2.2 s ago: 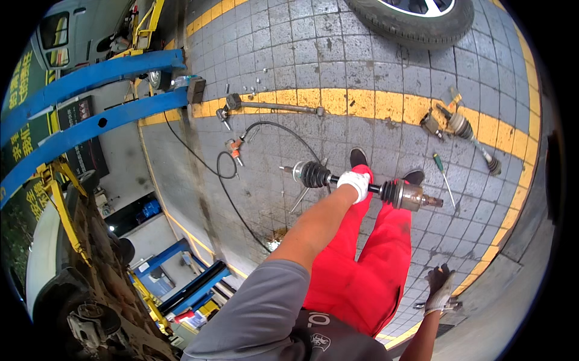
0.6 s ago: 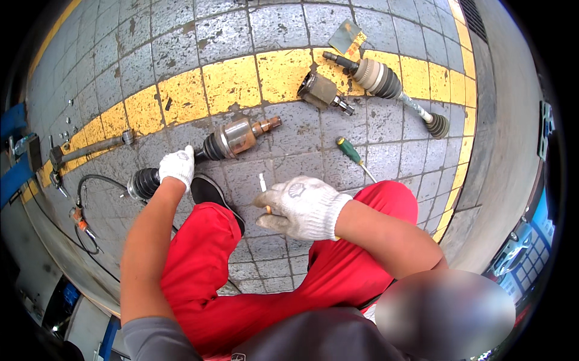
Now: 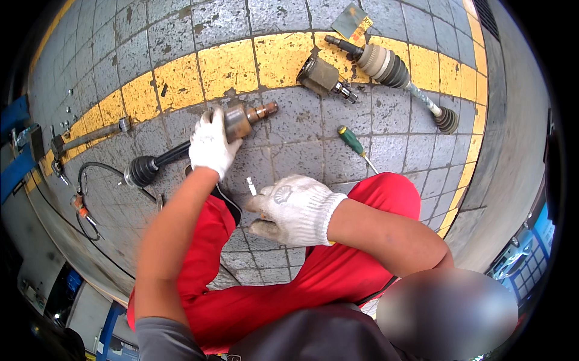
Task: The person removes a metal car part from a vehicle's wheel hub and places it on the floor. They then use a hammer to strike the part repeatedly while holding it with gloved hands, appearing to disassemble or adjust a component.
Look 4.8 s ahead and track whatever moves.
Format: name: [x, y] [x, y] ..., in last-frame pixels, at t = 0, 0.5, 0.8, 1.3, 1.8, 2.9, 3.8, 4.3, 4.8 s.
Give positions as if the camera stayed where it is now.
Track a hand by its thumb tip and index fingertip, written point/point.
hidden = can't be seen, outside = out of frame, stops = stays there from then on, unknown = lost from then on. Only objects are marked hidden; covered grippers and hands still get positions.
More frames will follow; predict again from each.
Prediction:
black CV axle shaft with rusty splined end: [194, 144] [207, 159] [208, 162] [208, 165] [205, 164] [198, 155] [208, 148] [207, 149] [201, 152]
cigarette: [252, 188] [244, 206] [248, 213] [250, 215] [258, 215] [267, 205] [264, 202] [266, 203] [268, 204]
left hand: [237, 143]/[219, 110] [250, 163]/[234, 140] [250, 169]/[238, 148] [250, 176]/[239, 155] [248, 176]/[236, 154] [240, 155]/[222, 129] [243, 149]/[232, 124] [242, 148]/[230, 124] [243, 152]/[227, 126]
right hand: [255, 229]/[256, 207] [254, 240]/[259, 224] [257, 246]/[269, 231] [258, 248]/[268, 232] [272, 244]/[277, 236] [271, 240]/[279, 227] [279, 226]/[276, 214] unknown

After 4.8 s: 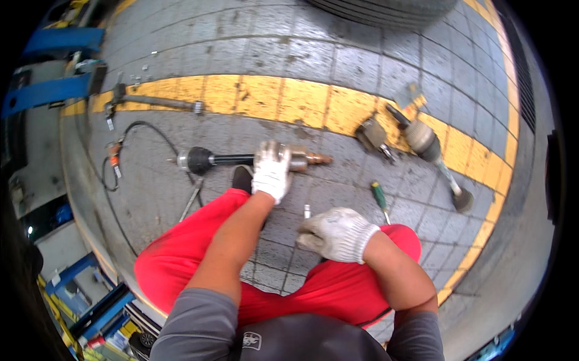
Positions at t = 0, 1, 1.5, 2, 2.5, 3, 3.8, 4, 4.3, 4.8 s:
black CV axle shaft with rusty splined end: [251, 160] [250, 150] [246, 142] stops
cigarette: [307, 213] [305, 215] outside outside [266, 348] [274, 256] [271, 236] [256, 222] [292, 193] [240, 282]
left hand: [288, 174]/[284, 147] [276, 168]/[275, 135] [250, 254]/[246, 216] outside/[181, 340] outside/[296, 341] [263, 270]/[278, 253] [273, 256]/[282, 239] [266, 254]/[266, 239] [294, 233]/[293, 218] [243, 301]/[255, 276]
right hand: [304, 239]/[307, 235] [297, 243]/[303, 236] outside [408, 198]/[409, 179] [382, 224]/[405, 208] [384, 221]/[407, 205] [392, 197]/[396, 191] [390, 197]/[393, 190] [393, 198]/[397, 192] [443, 242]/[444, 242]

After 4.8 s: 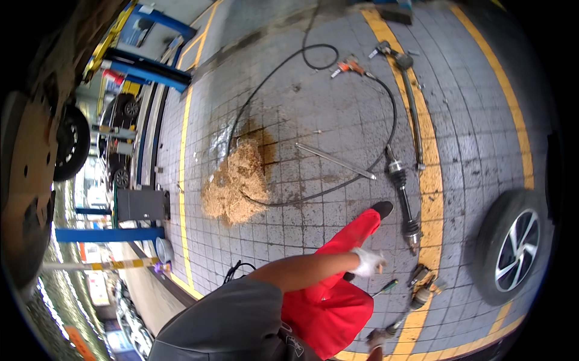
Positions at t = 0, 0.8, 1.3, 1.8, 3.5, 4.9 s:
cigarette: [381, 265] [286, 276] [234, 275] [220, 301] hidden hidden
left hand: [368, 268]/[378, 266] [223, 304]/[223, 296] [219, 295]/[220, 284] [202, 310]/[203, 306] [153, 280]/[156, 280] [123, 248]/[126, 249]
right hand: [377, 328]/[376, 329] [407, 319]/[402, 325] [395, 291]/[392, 298] [286, 263]/[291, 268] [130, 214]/[135, 212] [119, 222]/[120, 221]

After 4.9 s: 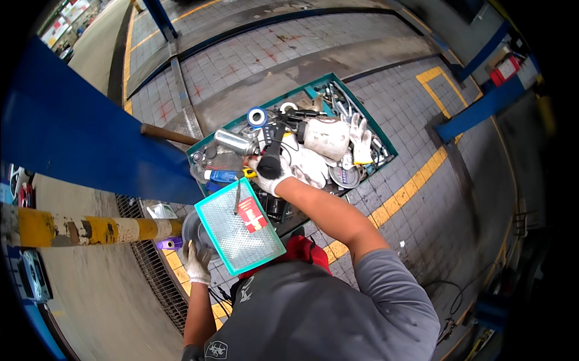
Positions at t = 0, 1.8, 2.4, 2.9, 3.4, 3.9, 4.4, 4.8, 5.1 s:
yellow-handled wire brush: [252, 172] [345, 183] [399, 242] [400, 271] [353, 358] outside outside outside outside
cigarette: hidden [203, 184] [246, 327] [229, 322] [229, 322] [229, 322] outside outside [414, 354]
loose white work glove: [308, 166] [320, 183] [355, 246] [353, 234] hidden hidden hidden hidden hidden
left hand: [190, 244]/[187, 241] [215, 226]/[190, 201] outside [347, 238]/[355, 221] [347, 326]/[338, 324] outside outside outside outside
right hand: [251, 171]/[249, 165] [378, 208]/[371, 203] [415, 288]/[412, 274] [405, 326]/[407, 311] outside/[351, 360] outside outside outside outside

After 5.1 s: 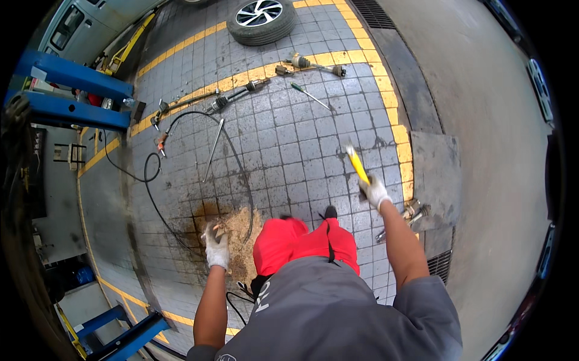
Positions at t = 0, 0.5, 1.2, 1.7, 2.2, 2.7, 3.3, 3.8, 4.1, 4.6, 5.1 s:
black CV axle shaft with rusty splined end: [237, 96] [237, 96] [237, 96] [255, 90] [256, 97] stops
yellow-handled wire brush: [358, 166] [332, 132] [287, 78] [269, 88] [266, 90] [270, 86] [266, 88] [270, 84] [271, 82] [268, 85] [265, 90]
cigarette: [213, 229] [196, 158] [224, 98] [251, 105] [255, 101] [253, 103] stops
left hand: [225, 237]/[209, 223] [199, 139]/[194, 133] [229, 74]/[229, 69] [252, 78]/[252, 74] [259, 83]/[257, 78] stops
right hand: [359, 182]/[363, 182] [329, 140]/[332, 146] [283, 82]/[288, 90] [265, 91]/[270, 95] [263, 92]/[268, 97] [265, 91]/[269, 96] [262, 89]/[267, 95] [265, 88]/[269, 94] [266, 86]/[270, 92] [264, 88]/[269, 94] [262, 91]/[266, 97]

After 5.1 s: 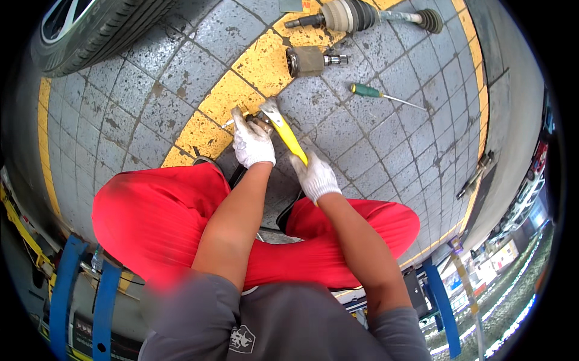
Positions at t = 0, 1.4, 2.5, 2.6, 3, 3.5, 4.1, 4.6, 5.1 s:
yellow-handled wire brush: [287, 134] [285, 106] [288, 123] [283, 130] [289, 101] [284, 139] [287, 118] [286, 109] [289, 127]
right hand: [290, 150]/[304, 150] [286, 128]/[298, 134] [287, 145]/[299, 150] [285, 145]/[298, 148] [286, 130]/[299, 136] [285, 153]/[299, 156] [286, 144]/[301, 150] [289, 130]/[304, 137] [287, 149]/[301, 155]

